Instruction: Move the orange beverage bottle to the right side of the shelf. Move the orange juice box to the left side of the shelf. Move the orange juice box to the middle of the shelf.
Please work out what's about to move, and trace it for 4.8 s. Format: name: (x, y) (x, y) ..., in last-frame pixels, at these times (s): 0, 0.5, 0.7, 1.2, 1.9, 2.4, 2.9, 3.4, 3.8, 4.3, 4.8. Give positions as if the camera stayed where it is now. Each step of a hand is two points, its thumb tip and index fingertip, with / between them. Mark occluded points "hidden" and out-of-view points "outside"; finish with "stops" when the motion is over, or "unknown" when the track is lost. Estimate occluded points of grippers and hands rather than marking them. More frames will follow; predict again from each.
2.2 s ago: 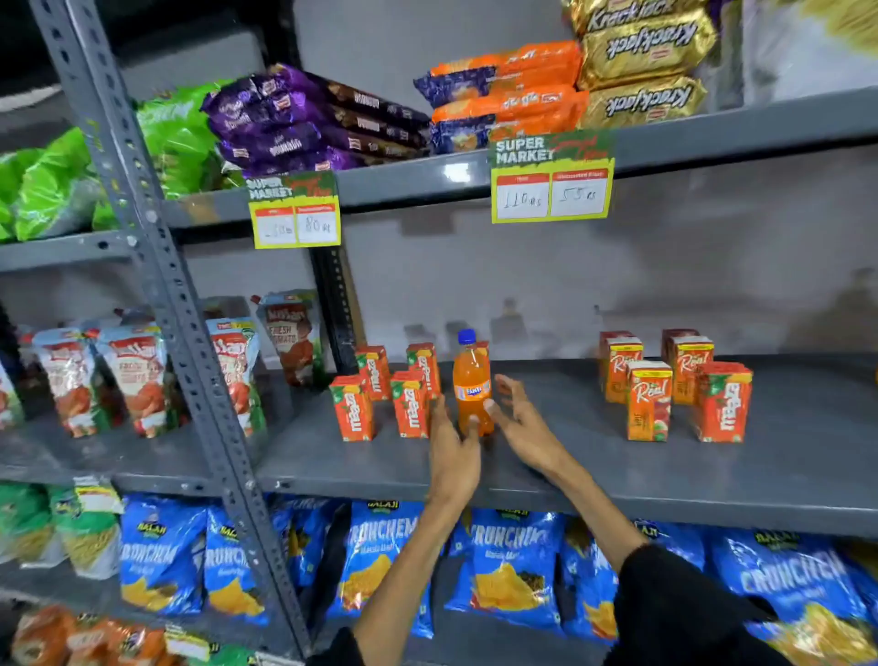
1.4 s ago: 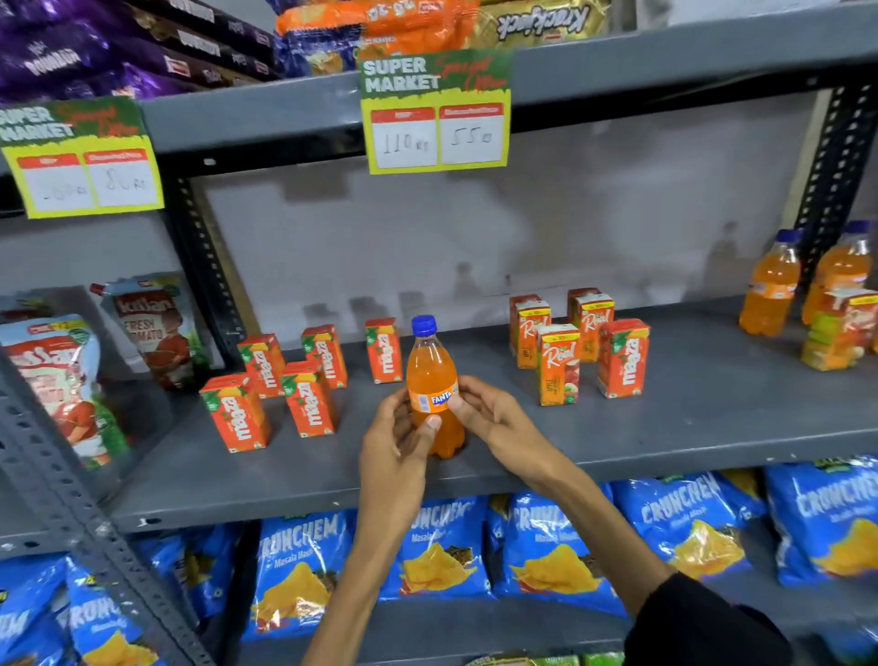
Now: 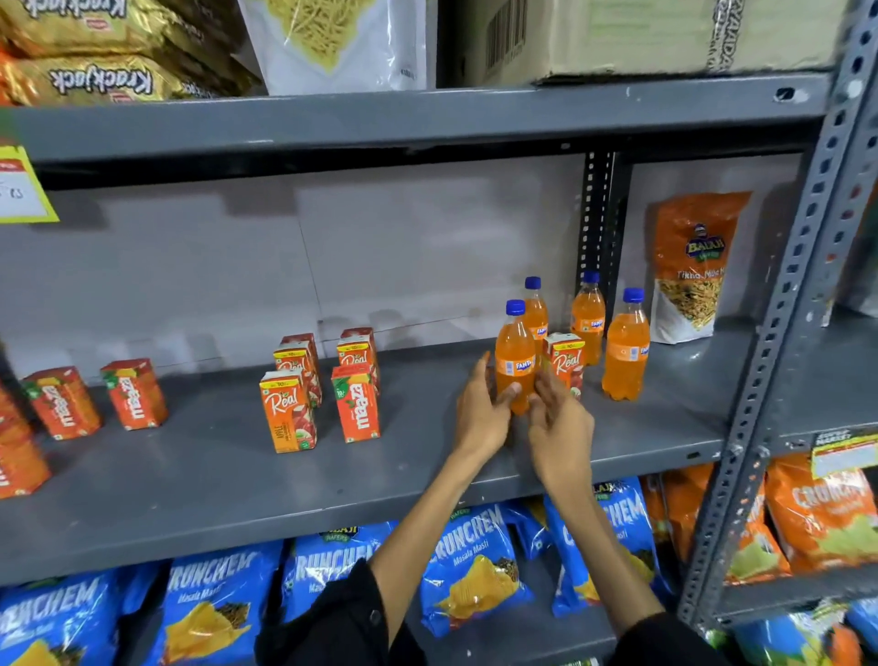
orange Maaza juice box: (355, 402) (355, 402) (359, 401) (368, 418) (120, 455) (107, 434) stops
orange Real juice box: (564, 365) (564, 365) (564, 365) (564, 365) (564, 365) (564, 365) (564, 365) (564, 365) (568, 369) (576, 375) (486, 416)
left hand: (520, 385)/(493, 354) (364, 415)/(355, 391) (358, 415)/(329, 385) (360, 433)/(357, 404) (98, 476)/(99, 442) (88, 451)/(94, 422) (83, 470)/(62, 456) (423, 439)/(420, 423) (578, 396)/(553, 368) (577, 397)/(552, 366) (470, 433)/(460, 404)
right hand: (537, 397)/(544, 362) (408, 414)/(407, 383) (370, 419)/(368, 385) (377, 434)/(375, 400) (123, 475)/(115, 438) (112, 451)/(129, 421) (159, 464)/(160, 438) (486, 412)/(478, 404) (587, 389)/(589, 358) (585, 390)/(580, 369) (497, 433)/(495, 399)

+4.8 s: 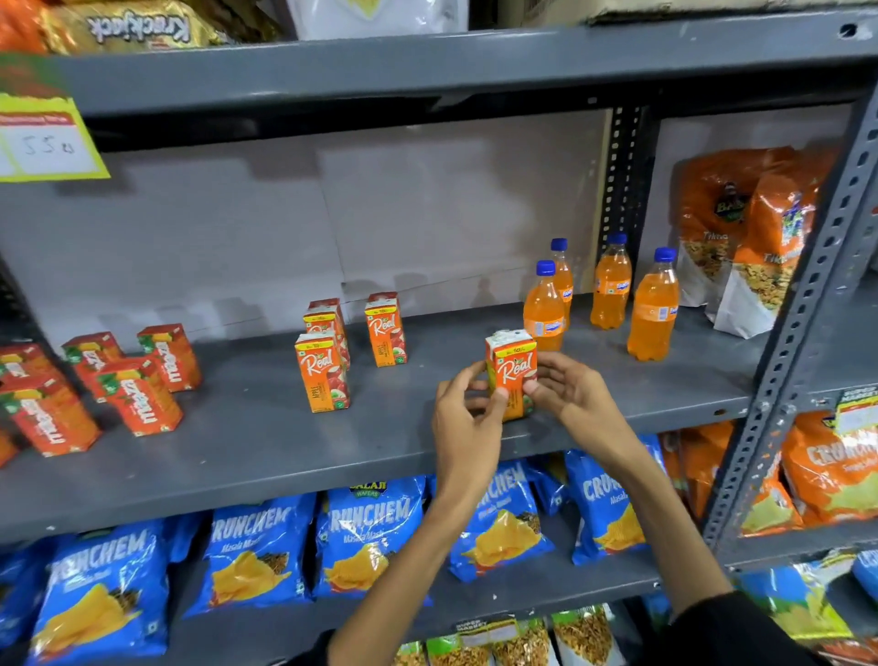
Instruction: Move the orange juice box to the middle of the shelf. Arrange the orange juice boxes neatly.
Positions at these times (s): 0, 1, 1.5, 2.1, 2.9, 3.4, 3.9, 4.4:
orange Real juice box: (512, 373) (400, 357) stops
orange Maaza juice box: (49, 415) (49, 415) (49, 415) (46, 414) (71, 407) (60, 408) (48, 414) (48, 414)
left hand: (499, 389)/(488, 362) (390, 367)/(382, 348) (285, 422)/(280, 400) (37, 447)/outside (59, 439)/(10, 423) (58, 441)/(14, 425) (147, 470)/(95, 459) (349, 408)/(297, 396)
right hand: (525, 388)/(522, 357) (408, 371)/(416, 349) (338, 399)/(337, 376) (96, 434)/(174, 391) (105, 436)/(161, 408) (98, 436)/(162, 409) (226, 429)/(251, 414) (374, 398)/(428, 377)

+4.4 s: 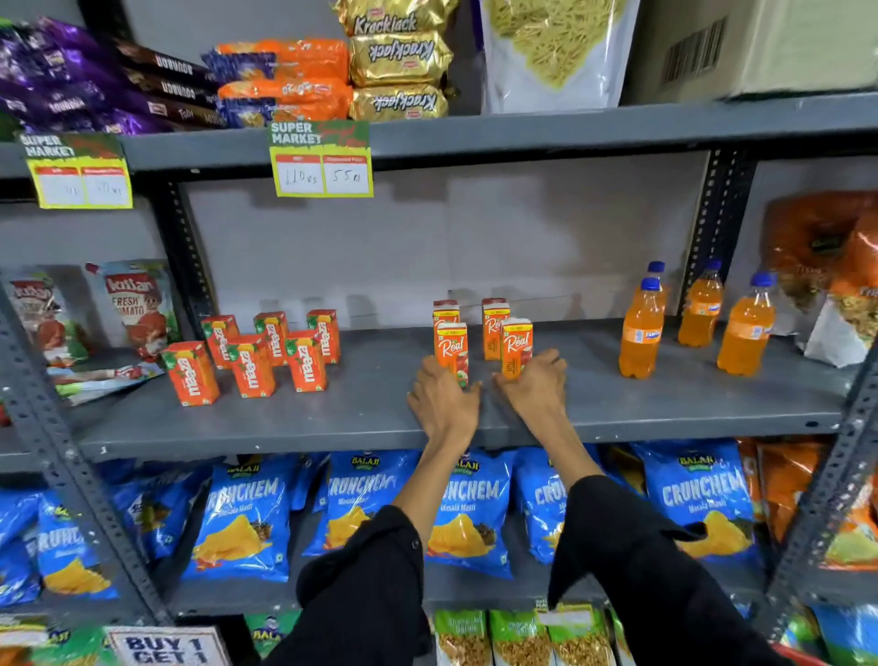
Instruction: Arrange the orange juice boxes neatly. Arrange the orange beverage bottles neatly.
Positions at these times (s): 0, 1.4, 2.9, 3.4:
orange Fanta bottle: (641, 331) (641, 331) (672, 326) (673, 327)
left hand: (479, 383)/(437, 370) (478, 373)/(458, 359) (699, 356)/(665, 338) (701, 356)/(665, 336)
right hand: (496, 379)/(541, 366) (537, 363)/(557, 354) (721, 352)/(762, 341) (719, 354)/(765, 339)

